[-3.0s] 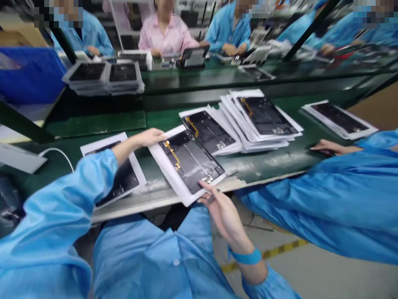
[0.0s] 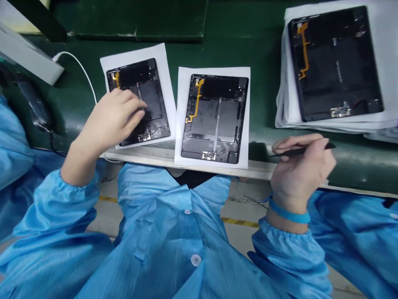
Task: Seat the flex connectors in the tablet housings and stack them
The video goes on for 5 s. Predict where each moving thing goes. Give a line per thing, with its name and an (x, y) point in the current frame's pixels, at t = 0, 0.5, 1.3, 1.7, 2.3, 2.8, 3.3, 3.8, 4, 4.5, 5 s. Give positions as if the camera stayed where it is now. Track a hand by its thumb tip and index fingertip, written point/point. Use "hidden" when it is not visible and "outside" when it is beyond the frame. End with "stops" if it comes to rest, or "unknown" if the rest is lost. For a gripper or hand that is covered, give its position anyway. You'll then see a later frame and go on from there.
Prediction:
black tweezers: (302, 150) (265, 143) (250, 147) (258, 148) (256, 155) (245, 155) stops
left hand: (146, 112)/(150, 108) (209, 168)/(220, 163) (211, 158)/(220, 154) (213, 157)/(220, 154) (208, 157)/(219, 153) (209, 158)/(211, 158) (213, 159)/(218, 158) (211, 157)/(215, 158) (211, 157)/(215, 157) stops
right hand: (318, 135)/(284, 151) (268, 135)/(248, 143) (242, 139)/(234, 150) (253, 144)/(239, 150) (253, 149)/(239, 157) (242, 151)/(231, 156) (241, 151)/(229, 155) (239, 154)/(229, 156) (239, 153)/(228, 157) (240, 153)/(226, 154) (240, 152)/(227, 153)

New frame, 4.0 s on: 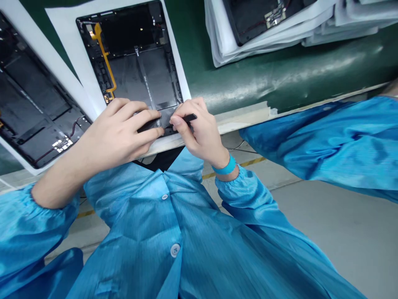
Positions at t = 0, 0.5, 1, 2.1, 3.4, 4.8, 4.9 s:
black tweezers: (182, 120) (181, 121) (181, 120) (184, 106) (190, 105) (185, 111) (183, 112)
left hand: (154, 136)/(162, 133) (156, 135)/(160, 130) (155, 138)/(159, 130) (155, 136)/(160, 132) (163, 136)/(166, 123) (164, 132)/(167, 122) (163, 132)/(167, 120)
right hand: (172, 121)/(171, 128) (173, 120)/(168, 126) (172, 119)/(169, 125) (176, 101)/(170, 111) (181, 101)/(173, 112) (175, 111)/(170, 116) (175, 111)/(170, 116)

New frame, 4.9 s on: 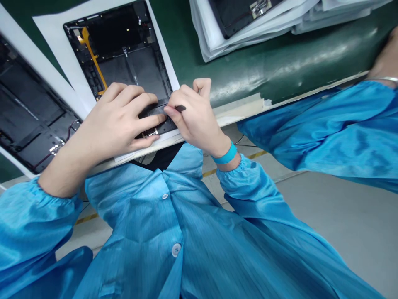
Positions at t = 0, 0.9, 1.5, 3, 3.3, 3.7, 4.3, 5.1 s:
black tablet housing on white foam sheet: (120, 66) (120, 66) (125, 94) outside outside outside outside outside
black tablet housing on white foam sheet: (244, 8) (244, 8) (244, 8) (244, 8) (244, 8) (244, 8) (244, 8) outside
black tweezers: (175, 110) (216, 105) (157, 176) (75, 188) (85, 153) (83, 115) (149, 116) (249, 118)
left hand: (157, 131)/(161, 119) (142, 98)/(142, 58) (79, 51)/(85, 48) outside outside outside outside outside
right hand: (165, 108)/(163, 114) (220, 93)/(200, 125) (157, 155)/(141, 158) (53, 174)/(54, 173) (50, 135)/(81, 150) (57, 120)/(67, 116) (43, 110)/(63, 122) (259, 88)/(216, 97)

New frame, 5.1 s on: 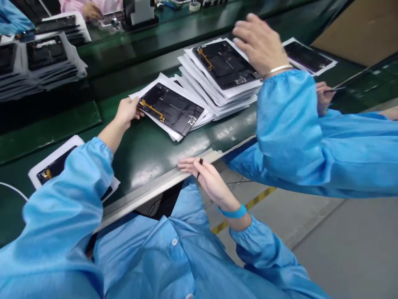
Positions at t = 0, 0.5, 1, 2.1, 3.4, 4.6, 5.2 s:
black tablet housing on white foam sheet: (170, 109) (168, 120) (134, 162) (146, 151) (142, 149) stops
black tweezers: (199, 169) (203, 140) (159, 197) (176, 151) (173, 159) (168, 164) (169, 165)
left hand: (142, 95)/(141, 101) (141, 116)/(144, 122) (105, 144)/(106, 143) (121, 131)/(122, 131) (159, 176)/(163, 173) (154, 179)/(159, 174) (158, 178)/(160, 175)
right hand: (193, 157)/(182, 160) (193, 128)/(205, 136) (145, 201)/(154, 206) (168, 150)/(173, 153) (168, 155)/(169, 163) (162, 162)/(164, 169) (161, 164)/(164, 169)

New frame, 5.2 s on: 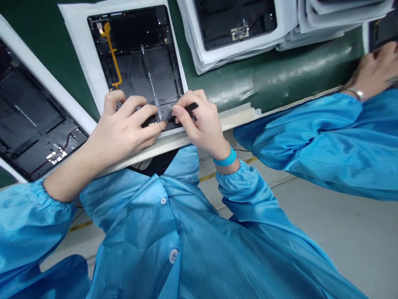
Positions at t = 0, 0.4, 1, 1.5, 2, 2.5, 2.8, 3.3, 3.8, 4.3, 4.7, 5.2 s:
black tweezers: (184, 112) (184, 112) (179, 111) (186, 105) (191, 101) (199, 95) (197, 98) (203, 97) (196, 99) stops
left hand: (162, 130)/(163, 127) (162, 129)/(162, 129) (161, 130)/(158, 127) (163, 131)/(162, 124) (162, 132)/(166, 124) (162, 129)/(168, 122) (167, 126)/(173, 118) (171, 126)/(178, 114) (166, 127)/(177, 114) (167, 129)/(168, 121) (170, 127)/(166, 123) (170, 128)/(165, 117)
right hand: (173, 107)/(173, 119) (172, 108)/(172, 120) (167, 110)/(165, 117) (174, 100)/(172, 112) (185, 91)/(179, 108) (192, 86)/(181, 101) (191, 89)/(179, 103) (200, 86)/(182, 99) (192, 92)/(178, 99) (191, 91)/(179, 108) (189, 92)/(177, 106) (188, 92)/(174, 105)

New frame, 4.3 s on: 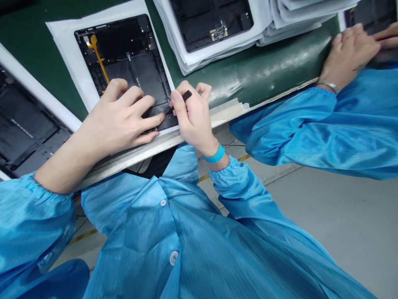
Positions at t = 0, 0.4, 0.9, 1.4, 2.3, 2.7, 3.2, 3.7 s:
right hand: (174, 91)/(168, 109) (172, 92)/(166, 107) (172, 93)/(164, 106) (171, 92)/(164, 106) (170, 94)/(163, 107) (166, 99)/(161, 109) (176, 92)/(168, 107) (173, 93)/(170, 111)

